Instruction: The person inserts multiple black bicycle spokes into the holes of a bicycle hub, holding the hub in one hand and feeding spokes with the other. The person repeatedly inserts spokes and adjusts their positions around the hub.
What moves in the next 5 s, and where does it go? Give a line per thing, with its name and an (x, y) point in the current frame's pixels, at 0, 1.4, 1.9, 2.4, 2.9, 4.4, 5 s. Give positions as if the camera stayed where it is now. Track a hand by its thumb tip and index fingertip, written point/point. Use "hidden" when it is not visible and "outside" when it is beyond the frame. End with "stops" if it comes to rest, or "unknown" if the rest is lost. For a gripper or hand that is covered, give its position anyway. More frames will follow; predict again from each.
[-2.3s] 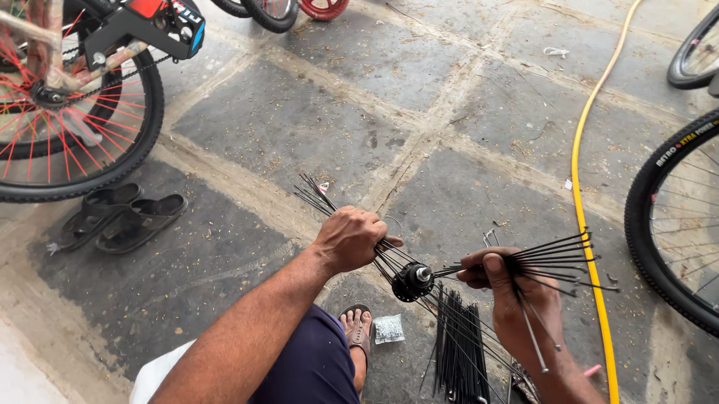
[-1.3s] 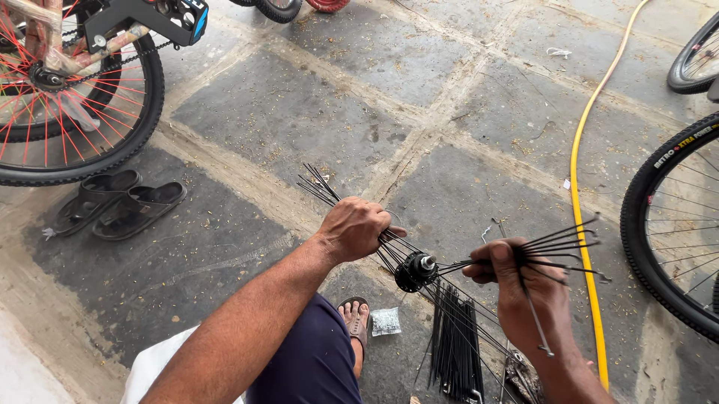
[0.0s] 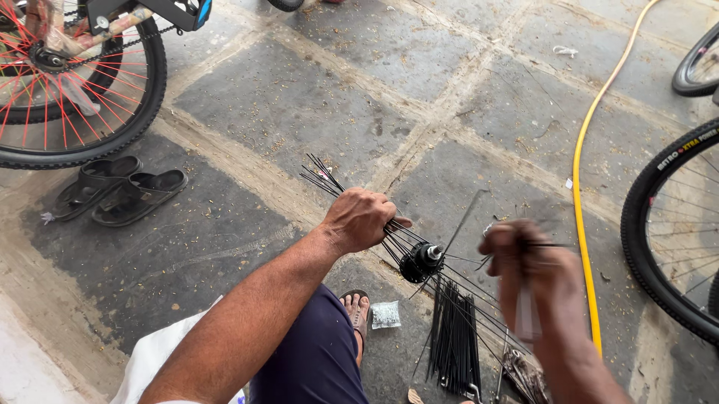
black bicycle hub with spokes: (421, 261) (424, 269) (427, 256) (430, 252) (431, 251) (433, 247) (439, 245)
handful of black spokes: (524, 249) (501, 232) (558, 228) (520, 258) (510, 265) (541, 257) (534, 286)
left hand: (410, 221)/(377, 224) (403, 218)/(386, 224) (405, 211)/(400, 189) (410, 209)/(403, 184) (409, 209)/(403, 184) (411, 206)/(402, 181) (412, 202)/(398, 193)
right hand: (503, 236)/(487, 243) (478, 236)/(476, 223) (545, 220)/(542, 218) (495, 252)/(490, 246) (478, 252)/(474, 244) (522, 233)/(508, 233) (514, 267)/(507, 259)

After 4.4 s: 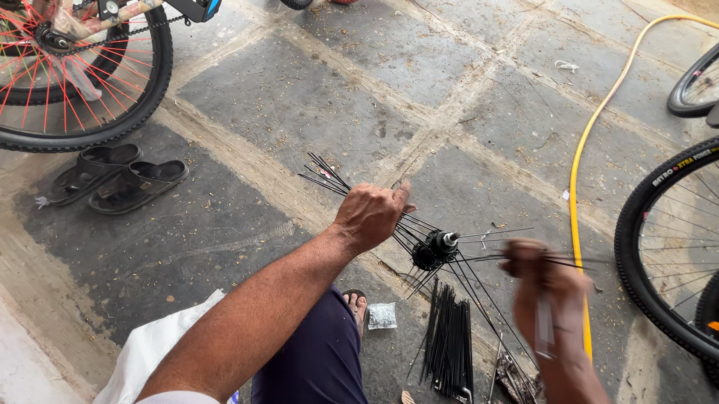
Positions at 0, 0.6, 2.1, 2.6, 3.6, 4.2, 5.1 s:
black bicycle hub with spokes: (434, 250) (439, 249) (449, 268) (488, 280) (448, 262) (497, 301) (411, 246)
handful of black spokes: (541, 265) (535, 293) (646, 385) (542, 268) (550, 325) (569, 280) (632, 298)
left hand: (413, 209)/(406, 184) (415, 206)/(401, 196) (471, 226)/(466, 210) (570, 258)/(537, 230) (395, 280)/(401, 234) (466, 294)/(465, 288) (425, 195)/(423, 214)
right hand: (524, 240)/(509, 239) (515, 273)/(509, 265) (634, 326)/(620, 301) (556, 243)/(478, 229) (550, 318)/(554, 322) (539, 300)/(542, 294) (605, 295)/(594, 283)

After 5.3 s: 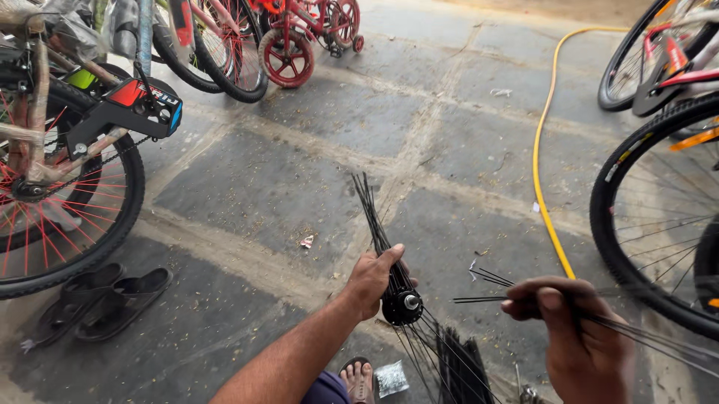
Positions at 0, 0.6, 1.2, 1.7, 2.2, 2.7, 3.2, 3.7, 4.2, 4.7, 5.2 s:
black bicycle hub with spokes: (401, 304) (403, 308) (399, 307) (400, 307) (403, 305) (420, 304) (422, 302) (418, 298) (420, 301) (417, 290) (419, 286)
handful of black spokes: (567, 307) (515, 306) (472, 309) (459, 324) (529, 324) (525, 325) (514, 312) (516, 335) (511, 309) (564, 342) (558, 314)
left hand: (397, 247)/(401, 268) (398, 247)/(401, 269) (393, 247)/(398, 267) (393, 248)/(399, 268) (397, 244)/(400, 264) (410, 243)/(413, 262) (411, 241)/(416, 260) (407, 238)/(412, 257) (410, 240)/(414, 261) (400, 230)/(404, 254) (396, 227)/(402, 250)
right hand: (550, 295)/(533, 291) (471, 292)/(463, 292) (451, 297)/(444, 272) (438, 309)/(438, 294) (492, 294)/(480, 282) (483, 316)/(473, 314) (475, 307)/(468, 308) (489, 310)/(489, 291) (481, 308)/(487, 288) (519, 316)/(504, 302) (512, 306)/(498, 295)

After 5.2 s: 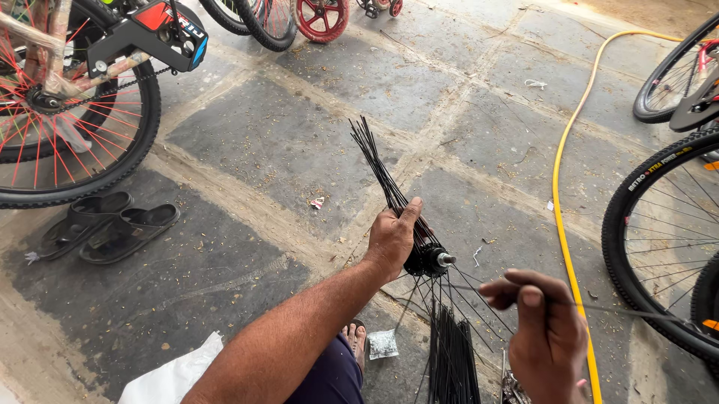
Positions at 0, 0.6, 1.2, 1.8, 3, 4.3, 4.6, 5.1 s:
black bicycle hub with spokes: (428, 260) (426, 258) (412, 258) (390, 252) (424, 244) (427, 241) (423, 245) (422, 245)
handful of black spokes: (573, 304) (560, 283) hidden hidden hidden hidden hidden hidden
pair of black spokes: hidden hidden hidden hidden (556, 281) (514, 277) (511, 271) (506, 271)
left hand: (416, 200)/(417, 224) (412, 200)/(419, 222) (399, 197)/(390, 230) (371, 200)/(383, 219) (403, 189)/(415, 214) (402, 186)/(416, 208) (396, 189)/(406, 207) (396, 191)/(407, 210)
right hand: (528, 291)/(514, 278) (516, 269)/(502, 264) (589, 262)/(547, 251) (466, 381)/(469, 380) (560, 279)/(535, 273) (469, 263)/(470, 255) (462, 267)/(456, 263) (458, 266)/(454, 261)

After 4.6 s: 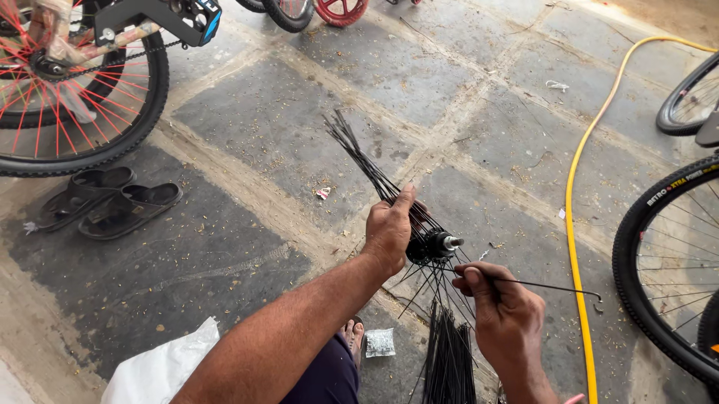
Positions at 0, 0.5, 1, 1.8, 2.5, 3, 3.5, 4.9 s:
black bicycle hub with spokes: (430, 247) (429, 247) (422, 248) (410, 252) (431, 247) (446, 254) (449, 256) (443, 267)
single black spoke: hidden hidden hidden hidden (619, 315) (541, 304) (507, 300) hidden
left hand: (408, 187)/(416, 206) (407, 189)/(417, 209) (398, 188)/(411, 209) (386, 191)/(400, 211) (409, 186)/(421, 207) (429, 188)/(437, 209) (431, 188)/(441, 213) (433, 202)/(442, 224)
right hand: (471, 274)/(465, 269) (467, 273)/(463, 267) (571, 301)/(568, 295) (470, 386)/(474, 386) (640, 284)/(644, 280) (485, 287)/(510, 285) (504, 316)/(572, 273) (457, 304)/(467, 294)

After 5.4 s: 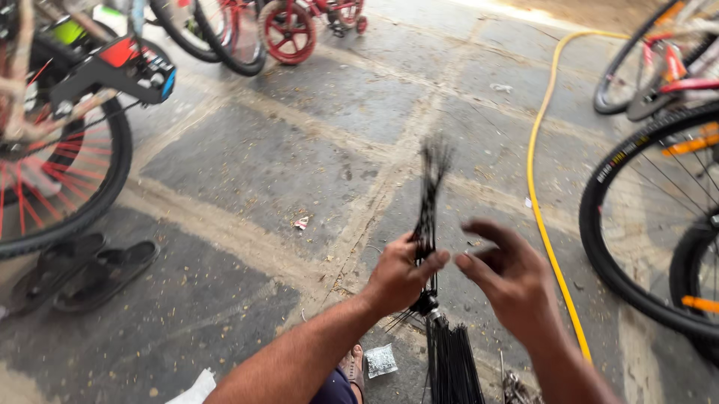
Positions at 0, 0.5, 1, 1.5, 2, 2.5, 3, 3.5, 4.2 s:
black bicycle hub with spokes: (425, 303) (442, 315) (539, 299) (670, 344) outside outside outside stops
left hand: (445, 252)/(434, 271) (453, 328)/(455, 307) (414, 297)/(412, 273) (363, 297)/(363, 277) (330, 284)/(328, 271) (347, 293)/(342, 284) (383, 306)/(382, 288) (313, 285)/(321, 265) (415, 319)/(418, 304)
right hand: (462, 260)/(474, 227) (447, 264)/(443, 274) (566, 252)/(563, 262) outside/(718, 362) outside outside outside outside outside

